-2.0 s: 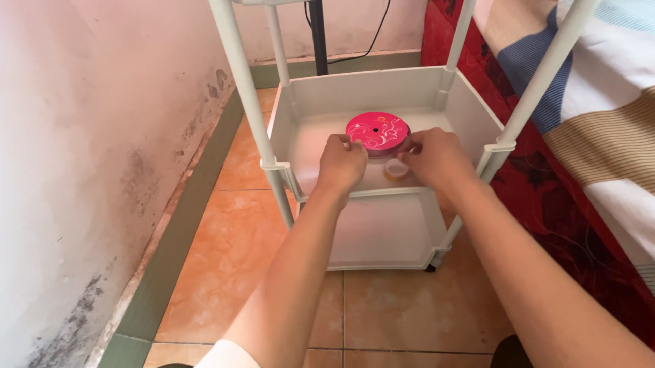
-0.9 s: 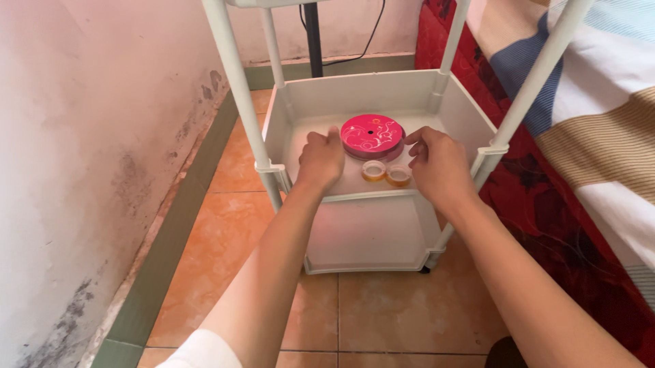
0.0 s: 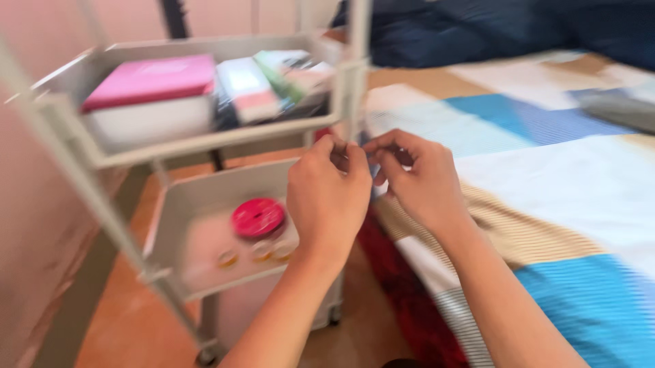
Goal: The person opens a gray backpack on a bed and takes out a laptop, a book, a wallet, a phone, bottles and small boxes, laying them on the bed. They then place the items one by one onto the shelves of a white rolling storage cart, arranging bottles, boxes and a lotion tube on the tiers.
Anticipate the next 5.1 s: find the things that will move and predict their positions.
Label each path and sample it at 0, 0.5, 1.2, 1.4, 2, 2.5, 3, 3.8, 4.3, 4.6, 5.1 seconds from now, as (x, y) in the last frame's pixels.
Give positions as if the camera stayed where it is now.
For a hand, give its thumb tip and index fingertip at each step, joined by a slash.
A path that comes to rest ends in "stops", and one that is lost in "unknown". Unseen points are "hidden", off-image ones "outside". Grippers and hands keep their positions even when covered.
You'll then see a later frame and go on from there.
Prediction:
bunch of keys with red fob: hidden hidden outside outside outside outside outside (591, 97) (308, 31) (229, 39) (198, 80)
left hand: (354, 147)/(351, 162) outside outside outside outside outside outside (556, 74)/(559, 83) (291, 34)/(305, 41) (204, 67)/(183, 61) (189, 96)/(165, 83)
right hand: (385, 154)/(371, 149) outside outside outside outside outside outside (606, 79)/(580, 90) (333, 44)/(318, 43) (254, 45)/(248, 44) (210, 91)/(214, 84)

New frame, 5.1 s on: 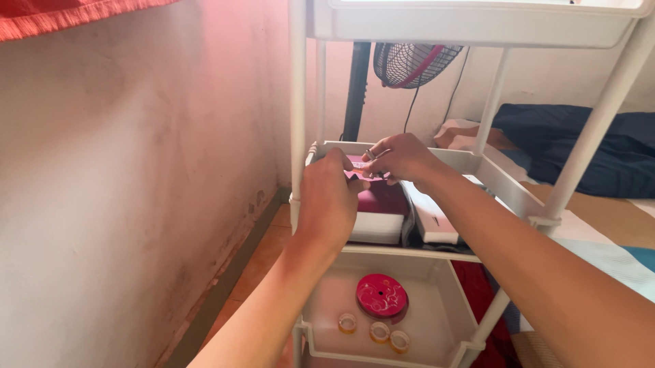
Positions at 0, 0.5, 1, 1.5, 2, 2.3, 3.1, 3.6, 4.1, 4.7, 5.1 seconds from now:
bunch of keys with red fob: (368, 169) (395, 140) outside outside (411, 6) (411, 6) (411, 6) hidden hidden hidden hidden
left hand: (360, 181)/(347, 169) (387, 158)/(372, 146) outside outside outside outside (644, 43)/outside outside outside outside outside
right hand: (367, 170)/(369, 162) (397, 140)/(394, 133) outside outside outside outside outside outside outside outside outside

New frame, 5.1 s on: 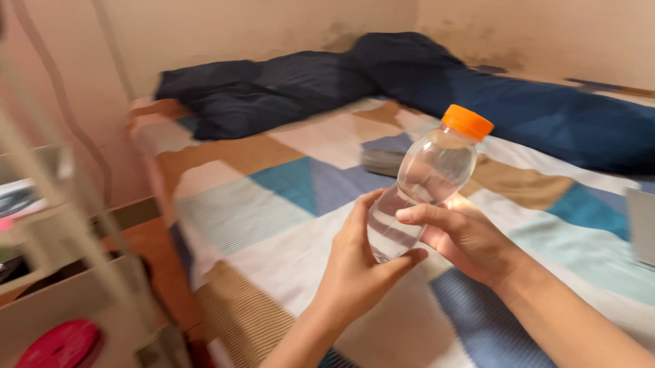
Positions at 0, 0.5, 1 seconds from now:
clear bottle with orange cap: (425, 184) (168, 281) (70, 362)
left hand: (421, 252)/(386, 191) (183, 322)/(113, 279) outside/(26, 356)
right hand: (410, 219)/(399, 177) (134, 348)/(135, 270) outside/(60, 339)

